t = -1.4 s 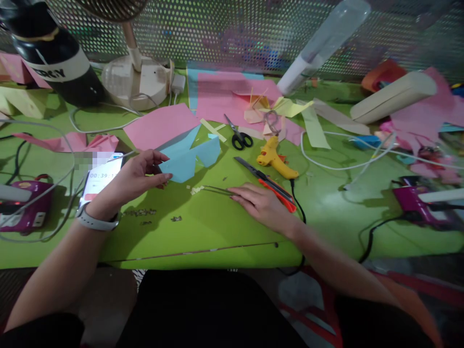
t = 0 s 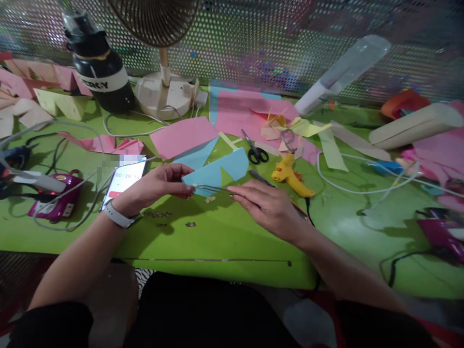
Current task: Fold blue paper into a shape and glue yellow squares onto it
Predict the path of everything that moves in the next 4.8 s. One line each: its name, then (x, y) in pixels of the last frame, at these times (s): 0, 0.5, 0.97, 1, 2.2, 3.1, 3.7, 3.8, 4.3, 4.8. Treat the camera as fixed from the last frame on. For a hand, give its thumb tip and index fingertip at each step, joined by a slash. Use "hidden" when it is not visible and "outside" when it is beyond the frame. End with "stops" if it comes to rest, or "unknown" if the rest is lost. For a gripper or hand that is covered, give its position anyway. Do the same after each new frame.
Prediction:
right hand: (236, 198)/(223, 191) (239, 199)/(225, 191) (236, 201)/(230, 198) stops

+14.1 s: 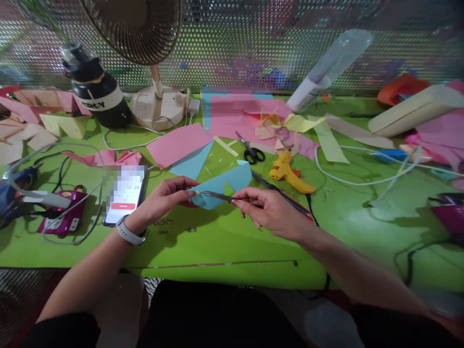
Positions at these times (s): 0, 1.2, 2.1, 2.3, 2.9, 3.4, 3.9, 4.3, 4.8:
blue folded paper cutout: (221, 185) (220, 181) (222, 184) (222, 185) (223, 185) (221, 189) (202, 152) (201, 146) (201, 139)
metal tweezers: (226, 198) (225, 197) (228, 199) (228, 199) (228, 200) (231, 200) (243, 214) (246, 207) (246, 218)
tiny yellow paper square: (198, 193) (198, 192) (200, 195) (200, 195) (199, 197) (203, 200) (219, 214) hidden hidden
left hand: (196, 194)/(200, 188) (198, 197)/(201, 185) (198, 200)/(201, 186) (198, 200)/(201, 186) (198, 202)/(202, 188) (197, 203)/(201, 188) (183, 177)/(182, 165) (181, 176)/(180, 163) (177, 174)/(174, 158)
right hand: (233, 204)/(231, 206) (230, 204)/(231, 205) (234, 206)/(235, 208) (234, 206)/(235, 208) (232, 206)/(233, 209) (239, 208)/(241, 208) (245, 217)/(243, 219) (249, 211)/(244, 209) (253, 205)/(249, 204)

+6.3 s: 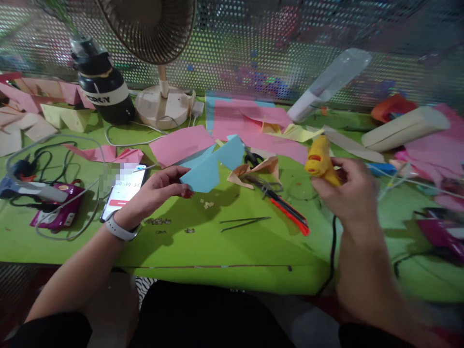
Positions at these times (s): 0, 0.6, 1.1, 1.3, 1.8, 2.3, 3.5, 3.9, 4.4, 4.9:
blue folded paper cutout: (213, 163) (213, 148) (213, 146) (214, 151) (216, 161) (213, 153) (212, 150) (216, 160) (220, 178) (220, 179)
yellow hot glue gun: (321, 161) (306, 183) (310, 179) stops
peach folded paper: (255, 172) (255, 172) (272, 108) (264, 98) (264, 110) stops
grey tangled loop of string: (289, 144) (289, 144) (289, 144) (289, 144) (289, 144) (289, 144) (255, 187) (252, 184) (244, 185) (247, 189)
left hand: (191, 188)/(195, 175) (188, 177)/(189, 163) (187, 176)/(188, 165) (189, 180)/(190, 168) (194, 183)/(194, 175) (193, 179)/(188, 174) (192, 176)/(188, 173) (192, 180)/(188, 177) (196, 185)/(193, 187) (195, 184)/(190, 189)
right hand: (309, 179)/(318, 166) (298, 183)/(306, 172) (288, 119)/(289, 123) (280, 103)/(284, 99) (258, 189)/(257, 184) (258, 154)/(260, 152) (263, 193)/(266, 191) (262, 191)/(263, 188) (257, 185)/(253, 184) (258, 183)/(253, 186)

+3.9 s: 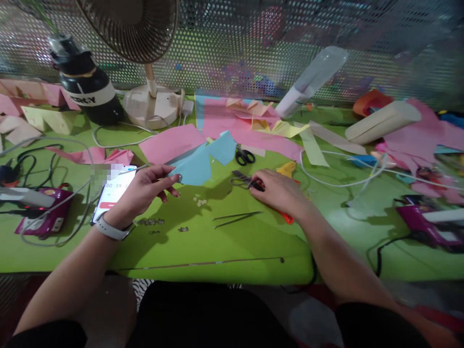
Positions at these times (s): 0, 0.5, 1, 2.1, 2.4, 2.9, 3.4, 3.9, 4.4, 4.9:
blue folded paper cutout: (204, 159) (209, 175) (209, 177) (198, 175) (202, 178) (204, 180) (202, 192) (201, 195) (188, 193) (189, 154)
narrow yellow paper strip: (223, 150) (223, 150) (223, 150) (223, 150) (223, 150) (227, 135) (189, 162) (180, 173) (182, 179) (226, 156)
grey tangled loop of string: (241, 181) (232, 182) (234, 185) (234, 192) stops
left hand: (181, 179)/(178, 176) (186, 184)/(183, 186) (184, 183)/(180, 188) (170, 163)/(175, 181) (162, 159)/(174, 180) (172, 163)/(176, 184) (180, 173)/(179, 193) (188, 185)/(183, 200) (188, 188)/(181, 196) (164, 162)/(162, 170)
right hand: (252, 187)/(253, 184) (246, 181)/(243, 180) (246, 179)/(242, 182) (264, 157)/(260, 158) (233, 154)/(230, 151) (226, 150)/(225, 149) (205, 163)/(200, 165) (186, 171)/(189, 186) (184, 177)/(192, 183) (242, 138)/(238, 142)

